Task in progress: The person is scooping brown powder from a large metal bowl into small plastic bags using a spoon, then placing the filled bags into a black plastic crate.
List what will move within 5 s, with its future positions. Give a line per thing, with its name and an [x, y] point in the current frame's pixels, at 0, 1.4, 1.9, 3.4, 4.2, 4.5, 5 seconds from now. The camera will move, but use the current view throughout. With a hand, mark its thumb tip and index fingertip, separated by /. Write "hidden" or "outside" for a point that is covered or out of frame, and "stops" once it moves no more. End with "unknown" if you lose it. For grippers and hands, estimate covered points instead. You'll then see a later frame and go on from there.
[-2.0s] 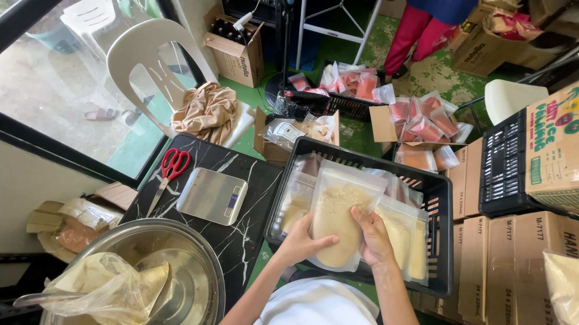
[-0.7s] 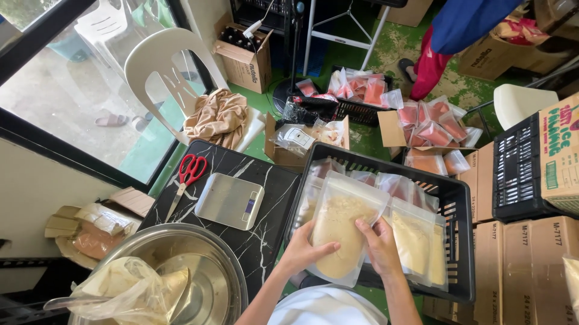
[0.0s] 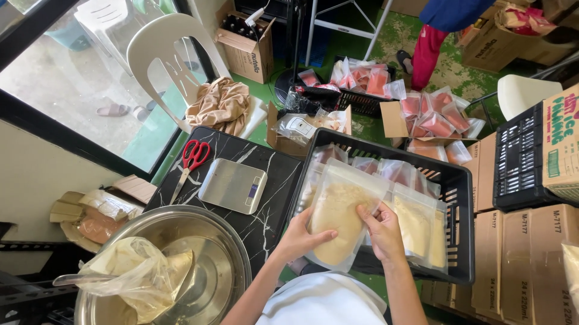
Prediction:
filled zip pouch of tan powder: [342, 215] [337, 168] [320, 169] stops
left hand: [344, 238]/[331, 221] [322, 169]/[322, 141] [246, 226]/[244, 211] outside outside outside outside
right hand: [356, 207]/[358, 200] [349, 178]/[345, 163] [314, 185]/[294, 187] [214, 252]/[209, 264] [214, 251]/[207, 262] [214, 251]/[207, 262] [215, 266]/[194, 281]

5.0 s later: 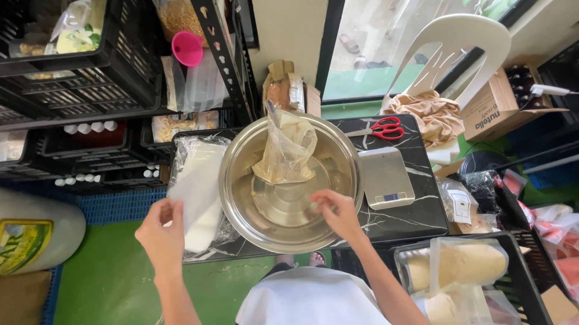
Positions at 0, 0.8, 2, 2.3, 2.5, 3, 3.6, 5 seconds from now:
clear zip pouch: [197, 188] [357, 224] [332, 213] [326, 203] [316, 182] [340, 174] [381, 179] [454, 240]
left hand: [180, 203]/[175, 202] [348, 243]/[347, 246] [353, 253]/[335, 257] [347, 234]/[337, 246] [336, 228]/[333, 234] [335, 217]/[332, 223] [376, 220]/[366, 226] [422, 263]/[416, 262]
right hand: [328, 208]/[311, 199] [376, 220]/[389, 191] [337, 261]/[329, 212] [341, 238]/[332, 206] [342, 234]/[334, 206] [342, 222]/[348, 228] [380, 226]/[384, 242] [440, 275]/[442, 283]

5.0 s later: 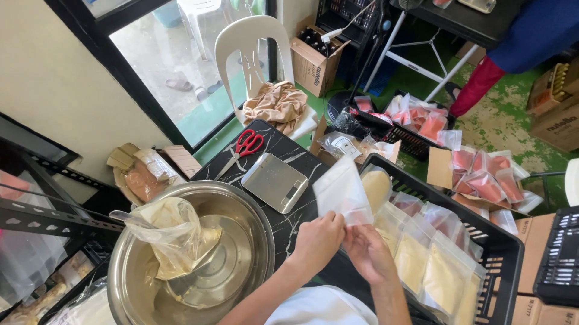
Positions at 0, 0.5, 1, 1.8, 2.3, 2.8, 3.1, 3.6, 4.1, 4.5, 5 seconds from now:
clear zip pouch: [343, 192] [364, 214] [366, 250] [361, 253] [366, 257] [327, 235] [265, 231] [172, 309] [197, 262] [191, 305] outside
crumpled plastic bag of brown powder: [174, 237] [174, 237] [174, 237] [174, 237] [174, 237] [174, 237] [174, 237] [174, 237] [175, 220] [177, 244] [185, 251]
long metal spoon: [128, 219] [128, 219] [128, 219] [128, 219] [128, 219] [128, 219] [128, 219] [128, 219] [134, 199] [168, 228] [186, 271]
left hand: [339, 227]/[335, 231] [356, 268]/[364, 271] [334, 216]/[337, 200] [320, 219]/[325, 221] [320, 218]/[322, 225] [267, 207]/[280, 204] [206, 232]/[206, 244] [228, 273]/[205, 258] [220, 246]/[176, 213] [232, 289]/[202, 242] [245, 314]/[220, 264]
right hand: [356, 224]/[360, 230] [377, 194]/[364, 179] [357, 231]/[342, 209] [354, 243]/[330, 223] [354, 232]/[326, 217] [332, 248]/[321, 222] [319, 239]/[294, 234] [218, 288]/[217, 279] [121, 211]/[119, 199] [159, 223]/[156, 217] [186, 273]/[171, 275]

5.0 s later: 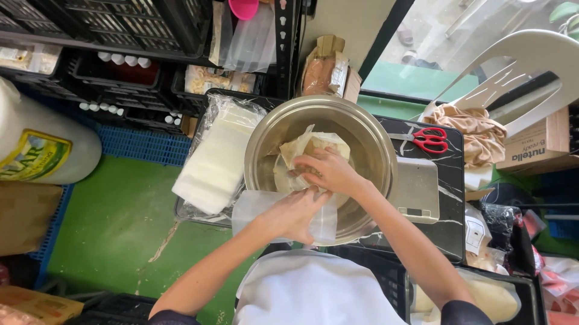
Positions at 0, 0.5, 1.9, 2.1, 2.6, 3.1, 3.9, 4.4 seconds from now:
clear zip pouch: [280, 217] [275, 231] [372, 187] [369, 173] [376, 171] [325, 151] [316, 181] [308, 204]
crumpled plastic bag of brown powder: [309, 155] [305, 166] [328, 183] [328, 178] [330, 122] [362, 143] [332, 128] [334, 135]
long metal spoon: [303, 170] [283, 201] hidden [413, 177] [403, 171] [391, 165] [377, 134] [391, 144]
left hand: [309, 243]/[330, 195] [301, 258]/[321, 211] [371, 213]/[424, 182] [368, 198]/[420, 163] [377, 198]/[430, 153] [340, 175]/[357, 110] [329, 207]/[352, 148] [301, 212]/[319, 149]
right hand: [304, 172]/[297, 161] [299, 199]/[287, 195] [387, 181]/[385, 183] [400, 181]/[397, 180] [388, 171]/[381, 170] [398, 166]/[392, 159] [398, 136]/[397, 134] [418, 145]/[416, 143]

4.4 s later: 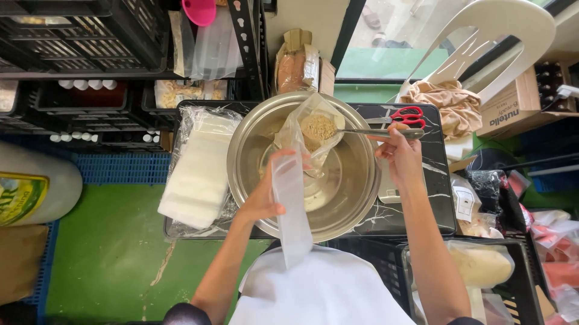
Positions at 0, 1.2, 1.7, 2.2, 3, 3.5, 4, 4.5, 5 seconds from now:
clear zip pouch: [291, 206] [287, 158] [289, 157] [275, 174] [274, 182] stops
crumpled plastic bag of brown powder: [309, 131] [319, 121] [319, 121] [319, 121] [329, 147] [346, 126] [334, 130] [343, 142] [334, 137]
long metal spoon: [366, 132] [383, 118] [353, 154] [390, 124] [397, 153] [400, 165] [393, 163] [371, 141] [369, 133]
left hand: [284, 216]/[294, 149] [315, 176]/[320, 99] [304, 181]/[278, 118] [299, 202]/[269, 142] [341, 125]/[333, 133] [396, 161]/[385, 166] [382, 146]/[371, 154] [317, 122]/[314, 123] [308, 139]/[328, 102]
right hand: [392, 129]/[390, 127] [413, 104]/[409, 104] [377, 164]/[365, 170] [424, 120]/[416, 122] [361, 141]/[359, 140] [393, 156]/[394, 157] [385, 156]/[387, 155] [391, 144]/[393, 141] [392, 134]/[394, 131]

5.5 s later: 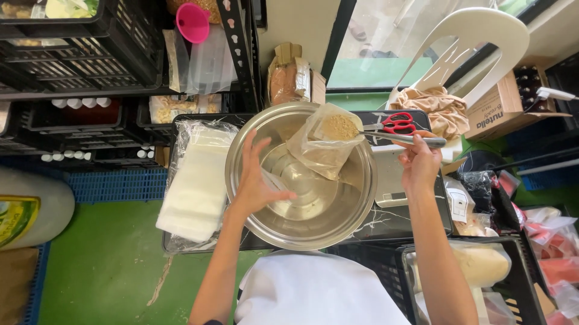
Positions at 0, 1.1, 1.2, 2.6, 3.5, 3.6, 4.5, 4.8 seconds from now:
clear zip pouch: [274, 188] [290, 178] [293, 175] [326, 192] [309, 189] [308, 187] [296, 193] [296, 193]
long metal spoon: [385, 135] [388, 138] [390, 137] [334, 211] [407, 194] [415, 193] [387, 147] [353, 142]
left hand: [300, 199]/[270, 140] [309, 195]/[278, 153] [311, 194]/[278, 148] [329, 221]/[319, 163] [327, 214]/[288, 155] [328, 212]/[286, 154] [316, 117]/[306, 109] [316, 117]/[314, 116]
right hand: [416, 136]/[418, 133] [422, 139]/[426, 136] [425, 138]/[429, 135] [343, 222]/[324, 216] [439, 205]/[432, 204] [448, 204]/[441, 203] [407, 156]/[403, 159] [370, 141]/[365, 142]

